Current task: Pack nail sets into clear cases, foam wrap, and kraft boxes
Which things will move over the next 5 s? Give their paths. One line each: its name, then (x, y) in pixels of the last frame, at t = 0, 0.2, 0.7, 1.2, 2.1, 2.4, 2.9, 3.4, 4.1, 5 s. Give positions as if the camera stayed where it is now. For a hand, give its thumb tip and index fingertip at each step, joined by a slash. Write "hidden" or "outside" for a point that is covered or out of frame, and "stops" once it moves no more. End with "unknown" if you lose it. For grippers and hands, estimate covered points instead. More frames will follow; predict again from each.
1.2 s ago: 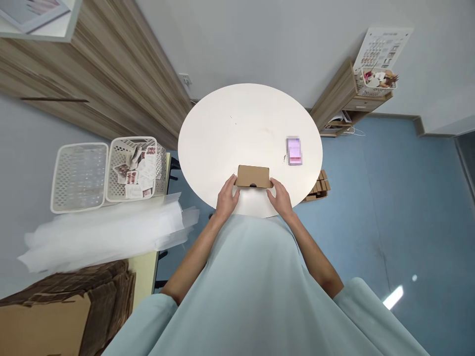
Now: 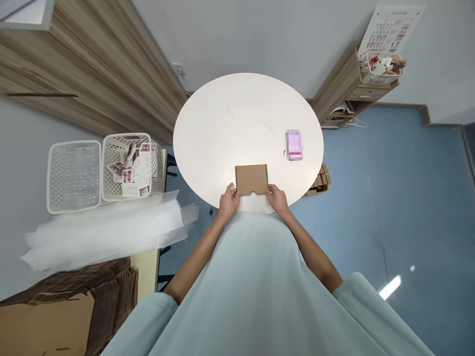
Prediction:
small kraft cardboard box: (252, 179) (251, 179) (252, 175) (251, 175) (253, 187) (252, 187) (252, 186) (256, 194) (281, 212) (353, 206)
left hand: (238, 193)/(234, 183) (238, 193)/(235, 183) (237, 189)/(236, 179) (241, 187)/(238, 178) (236, 188)/(236, 184) (238, 189)/(236, 185) (239, 189)/(236, 185) (243, 203)/(239, 198) (271, 226)/(267, 218) (348, 213)/(337, 211)
right hand: (268, 191)/(264, 186) (269, 191)/(266, 185) (268, 188)/(266, 183) (266, 184)/(264, 178) (269, 185)/(268, 181) (268, 185)/(267, 179) (269, 182)/(267, 179) (272, 199)/(271, 193) (301, 222)/(295, 213) (374, 214)/(364, 213)

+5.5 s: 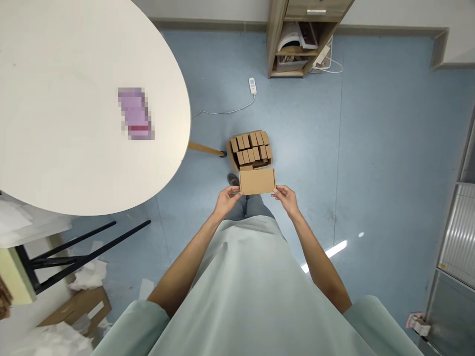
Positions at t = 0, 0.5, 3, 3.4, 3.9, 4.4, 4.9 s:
small kraft cardboard box: (258, 181) (258, 175) (261, 160) (259, 163) stops
left hand: (245, 192)/(241, 189) (244, 174)/(242, 174) (257, 169)/(256, 168) (255, 168)/(254, 168) (256, 168)/(253, 166) (260, 170)/(260, 164) (257, 173)/(259, 165)
right hand: (274, 188)/(274, 187) (274, 179)/(276, 182) (264, 167)/(265, 167) (258, 167)/(258, 164) (262, 166)/(264, 164) stops

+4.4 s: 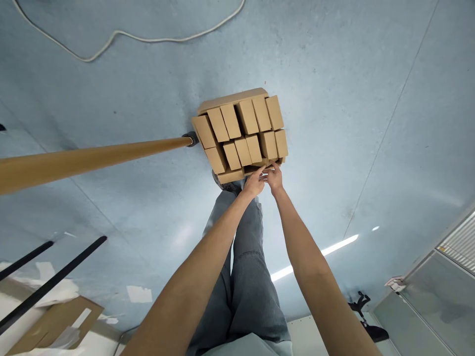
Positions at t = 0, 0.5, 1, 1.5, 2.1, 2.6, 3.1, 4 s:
small kraft cardboard box: (261, 165) (263, 164) (265, 165) (249, 165) (249, 165) (249, 165) hidden hidden
left hand: (266, 179)/(266, 166) (261, 185)/(263, 168) (266, 180)/(263, 163) (258, 185)/(255, 172) (230, 341)/(232, 290) unknown
right hand: (266, 172)/(268, 161) (271, 170)/(274, 160) (272, 171)/(275, 161) (264, 176)/(268, 166) (283, 300)/(277, 274) unknown

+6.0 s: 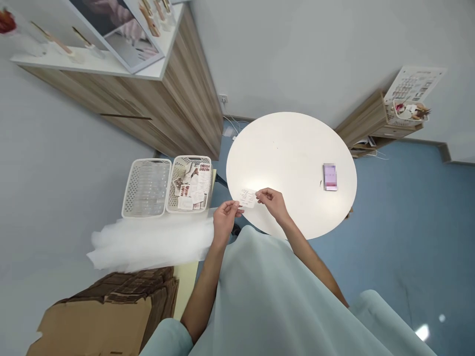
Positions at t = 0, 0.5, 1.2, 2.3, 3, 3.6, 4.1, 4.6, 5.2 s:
card of brown press-on nails: (248, 199) (268, 199) (266, 204) (259, 208) (264, 207) (263, 212) (262, 207) (268, 210) (269, 211)
left hand: (240, 200)/(238, 203) (262, 203)/(257, 206) (261, 197)/(257, 195) (259, 207)/(256, 197) (256, 210)/(255, 200) (261, 215)/(267, 207) (265, 216)/(254, 198) (260, 213)/(253, 200) (261, 214)/(256, 203)
right hand: (256, 192)/(256, 196) (277, 192)/(276, 195) (276, 210)/(275, 211) (260, 218)/(263, 221) (273, 212)/(273, 217) (268, 214)/(267, 219) (267, 210)/(267, 213) (279, 203)/(278, 209) (279, 204)/(278, 207)

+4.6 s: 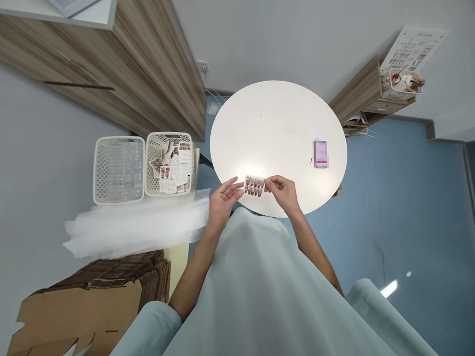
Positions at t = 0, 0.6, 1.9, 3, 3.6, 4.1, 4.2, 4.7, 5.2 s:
card of brown press-on nails: (254, 187) (255, 187) (252, 185) (258, 190) (258, 189) (262, 196) (262, 195) (254, 194) (244, 191)
left hand: (245, 190)/(238, 178) (247, 191)/(241, 181) (257, 197)/(243, 179) (252, 186)/(254, 201) (253, 185)/(250, 189) (261, 191)/(257, 194) (260, 191)/(257, 191) (253, 194)/(248, 187) (229, 194)/(228, 187)
right hand: (265, 179)/(264, 185) (265, 180)/(265, 184) (255, 184)/(257, 184) (270, 185)/(268, 189) (269, 193)/(269, 193) (262, 205)/(259, 183) (262, 205)/(259, 183) (254, 202)/(247, 187) (246, 199)/(243, 186)

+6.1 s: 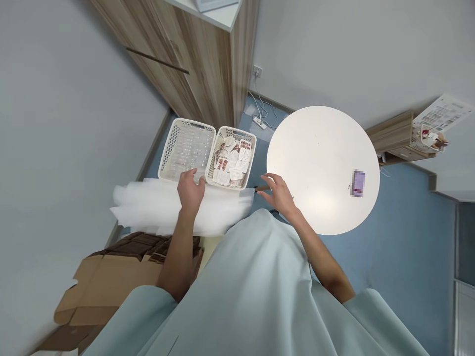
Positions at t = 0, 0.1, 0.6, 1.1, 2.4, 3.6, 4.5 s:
clear plastic case: hidden hidden (186, 166) (189, 164) (304, 195) (326, 207) (321, 213)
left hand: (203, 177)/(198, 170) (198, 176)/(190, 168) (202, 169)/(184, 160) (205, 166)/(187, 159) (304, 204)/(295, 179) (335, 214)/(321, 196) (326, 217)/(314, 202)
right hand: (260, 191)/(258, 176) (257, 191)/(255, 178) (251, 192)/(250, 180) (253, 194)/(252, 181) (305, 206)/(304, 196) (327, 217)/(324, 199) (328, 219)/(317, 205)

